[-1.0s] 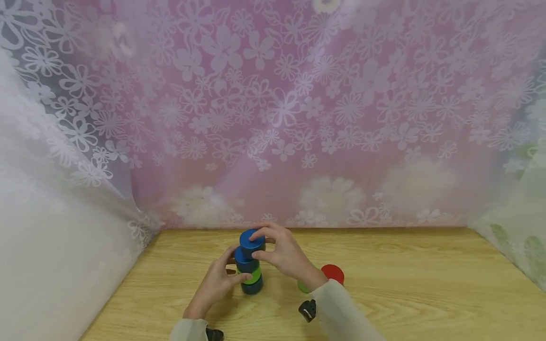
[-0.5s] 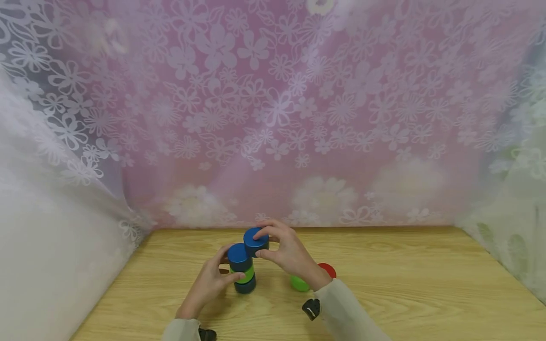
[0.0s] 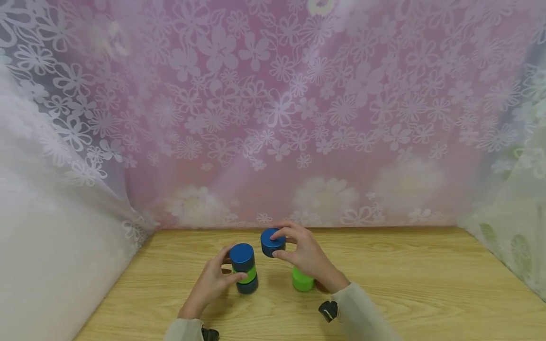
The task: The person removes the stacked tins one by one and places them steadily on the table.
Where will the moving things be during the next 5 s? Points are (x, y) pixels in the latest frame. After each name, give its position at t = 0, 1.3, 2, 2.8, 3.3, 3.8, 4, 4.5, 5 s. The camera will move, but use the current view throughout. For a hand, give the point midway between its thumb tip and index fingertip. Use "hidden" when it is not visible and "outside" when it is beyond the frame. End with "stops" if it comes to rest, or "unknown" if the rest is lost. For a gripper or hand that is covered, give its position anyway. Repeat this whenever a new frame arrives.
blue round tin: (273, 242) (311, 246) (333, 251) (348, 265) (349, 274) (350, 277) stops
right hand: (277, 247) (315, 250) (338, 255) (352, 270) (355, 280) (356, 283) (356, 284) (347, 264) (325, 242)

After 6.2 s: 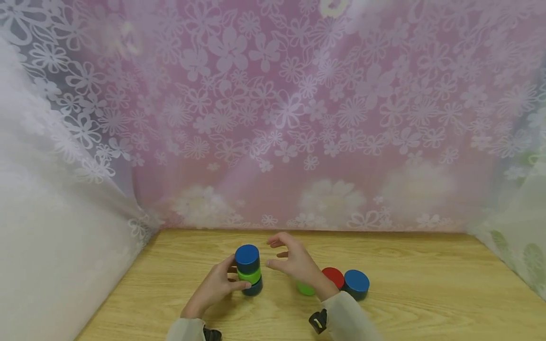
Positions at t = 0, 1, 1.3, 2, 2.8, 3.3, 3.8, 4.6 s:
blue round tin: (247, 259) (247, 259) (246, 260) (253, 256) (276, 249) (295, 245) (313, 244) (334, 246)
right hand: (270, 251) (249, 258) (248, 259) (255, 259) (277, 253) (296, 249) (313, 248) (335, 249)

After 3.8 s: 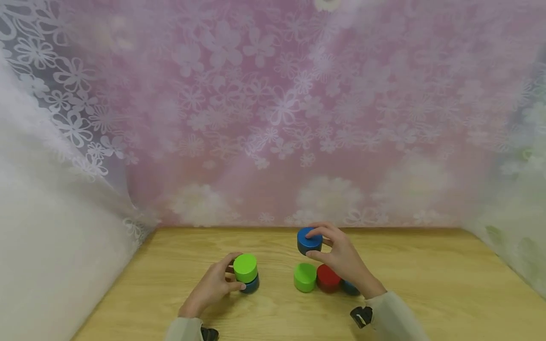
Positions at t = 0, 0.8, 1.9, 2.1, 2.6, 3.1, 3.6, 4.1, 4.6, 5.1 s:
blue round tin: (310, 242) (331, 243) (356, 249) (358, 250) (366, 256) (373, 263) (379, 270) (378, 279) (377, 281) (377, 283)
right hand: (310, 245) (332, 246) (357, 253) (359, 254) (366, 261) (375, 268) (380, 275) (381, 282) (381, 285) (375, 277)

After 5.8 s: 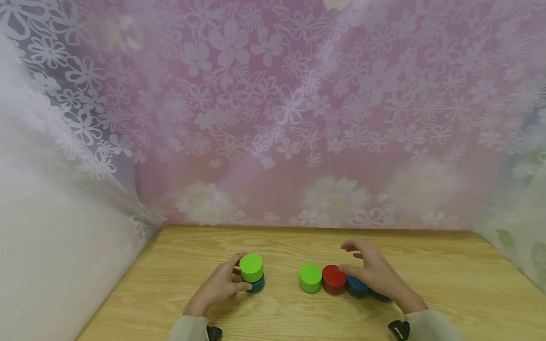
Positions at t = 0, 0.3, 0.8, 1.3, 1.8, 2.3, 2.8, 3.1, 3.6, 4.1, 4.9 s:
right hand: (344, 255) (330, 252) (314, 251) (300, 250) (286, 256) (275, 259) (265, 259) (261, 261) (257, 262) (254, 264) (263, 267)

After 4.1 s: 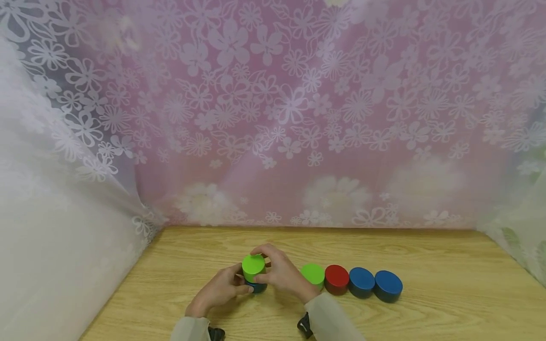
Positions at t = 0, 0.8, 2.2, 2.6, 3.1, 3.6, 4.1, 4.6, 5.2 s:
green round tin: (253, 268) (262, 264) (294, 257) (302, 257) (310, 258) (319, 257) (331, 257) (341, 258) (353, 261)
right hand: (256, 265) (265, 267) (295, 261) (303, 260) (311, 260) (320, 259) (331, 258) (342, 260) (353, 263)

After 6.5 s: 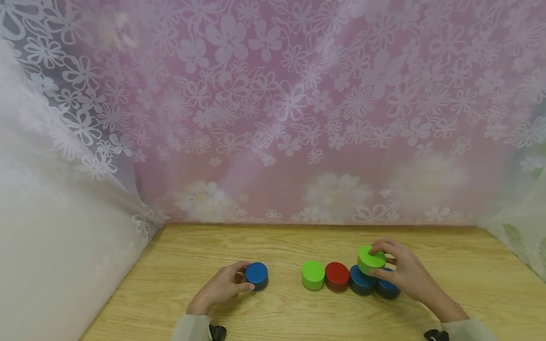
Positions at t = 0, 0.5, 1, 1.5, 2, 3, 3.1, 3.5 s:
green round tin: (371, 260) (377, 262) (384, 263) (390, 264) (397, 266) (414, 271) (416, 272) (418, 280)
right hand: (372, 263) (378, 264) (384, 266) (390, 267) (398, 270) (417, 275) (420, 276) (421, 283)

